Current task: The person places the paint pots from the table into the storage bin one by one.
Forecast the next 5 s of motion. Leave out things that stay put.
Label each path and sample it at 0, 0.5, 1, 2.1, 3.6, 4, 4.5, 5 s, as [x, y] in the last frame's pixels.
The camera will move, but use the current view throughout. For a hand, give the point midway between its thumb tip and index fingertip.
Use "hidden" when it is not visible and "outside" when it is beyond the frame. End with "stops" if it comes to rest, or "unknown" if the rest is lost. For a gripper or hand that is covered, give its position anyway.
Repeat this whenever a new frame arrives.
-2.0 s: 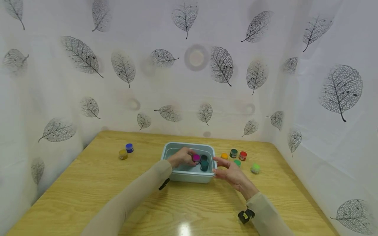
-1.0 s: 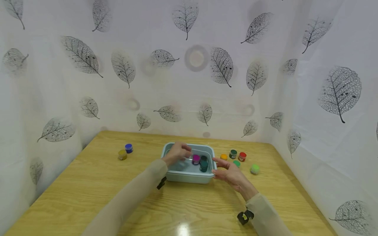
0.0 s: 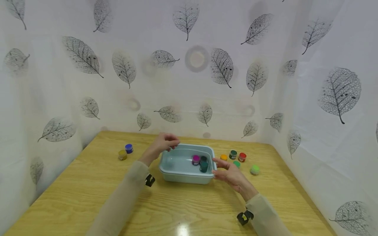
ochre yellow paint pot: [122, 155] [122, 155] [122, 155] hidden [123, 155] [123, 155] [124, 153] [134, 149]
left hand: [179, 142] [167, 144] [157, 148] [132, 145] [123, 153] [123, 154] [126, 152] [135, 148]

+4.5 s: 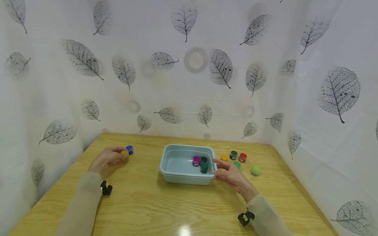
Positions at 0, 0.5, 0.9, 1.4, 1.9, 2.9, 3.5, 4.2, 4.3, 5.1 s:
ochre yellow paint pot: [125, 154] [134, 151] [140, 149] [149, 147] [160, 150] [175, 155] [184, 157] [189, 160] [190, 161] [193, 165]
left hand: [126, 154] [135, 149] [141, 148] [151, 147] [162, 150] [178, 156] [186, 158] [190, 162] [191, 162] [194, 167]

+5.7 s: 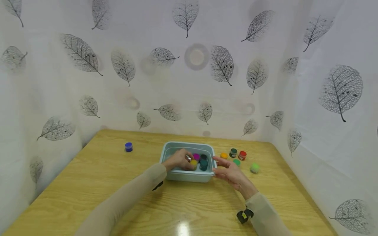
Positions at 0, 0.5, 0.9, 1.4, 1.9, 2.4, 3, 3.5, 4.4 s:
left hand: [194, 165] [194, 165] [192, 163] [193, 151] [188, 146] [177, 141] [159, 136] [149, 136] [132, 143]

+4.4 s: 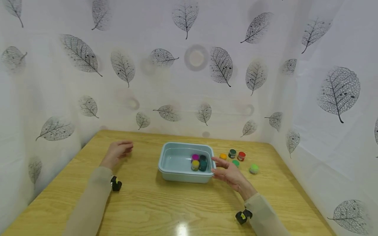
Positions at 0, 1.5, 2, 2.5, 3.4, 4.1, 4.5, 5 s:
blue paint pot: hidden [128, 147] [129, 148] [133, 145] [153, 142] [169, 145] [176, 147] [182, 149]
left hand: [131, 143] [128, 145] [130, 146] [135, 142] [155, 139] [171, 143] [178, 147] [185, 149]

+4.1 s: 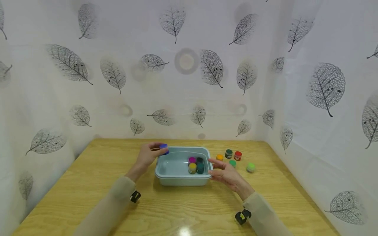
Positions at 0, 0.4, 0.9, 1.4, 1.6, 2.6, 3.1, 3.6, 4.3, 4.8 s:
blue paint pot: [164, 149] [171, 151] [177, 152] [182, 156] [183, 156] [183, 161] stops
left hand: [166, 147] [173, 151] [180, 152] [185, 156] [185, 157] [185, 162] [185, 163] [185, 162] [183, 162] [182, 160]

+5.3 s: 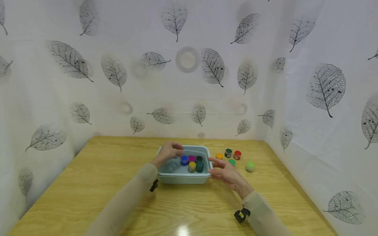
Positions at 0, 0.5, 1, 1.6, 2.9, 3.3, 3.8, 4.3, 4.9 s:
left hand: [183, 151] [184, 148] [178, 152] [164, 157] [159, 160] stops
right hand: [208, 164] [211, 164] [215, 162] [232, 158] [255, 158] [253, 161] [250, 164] [247, 166] [245, 163]

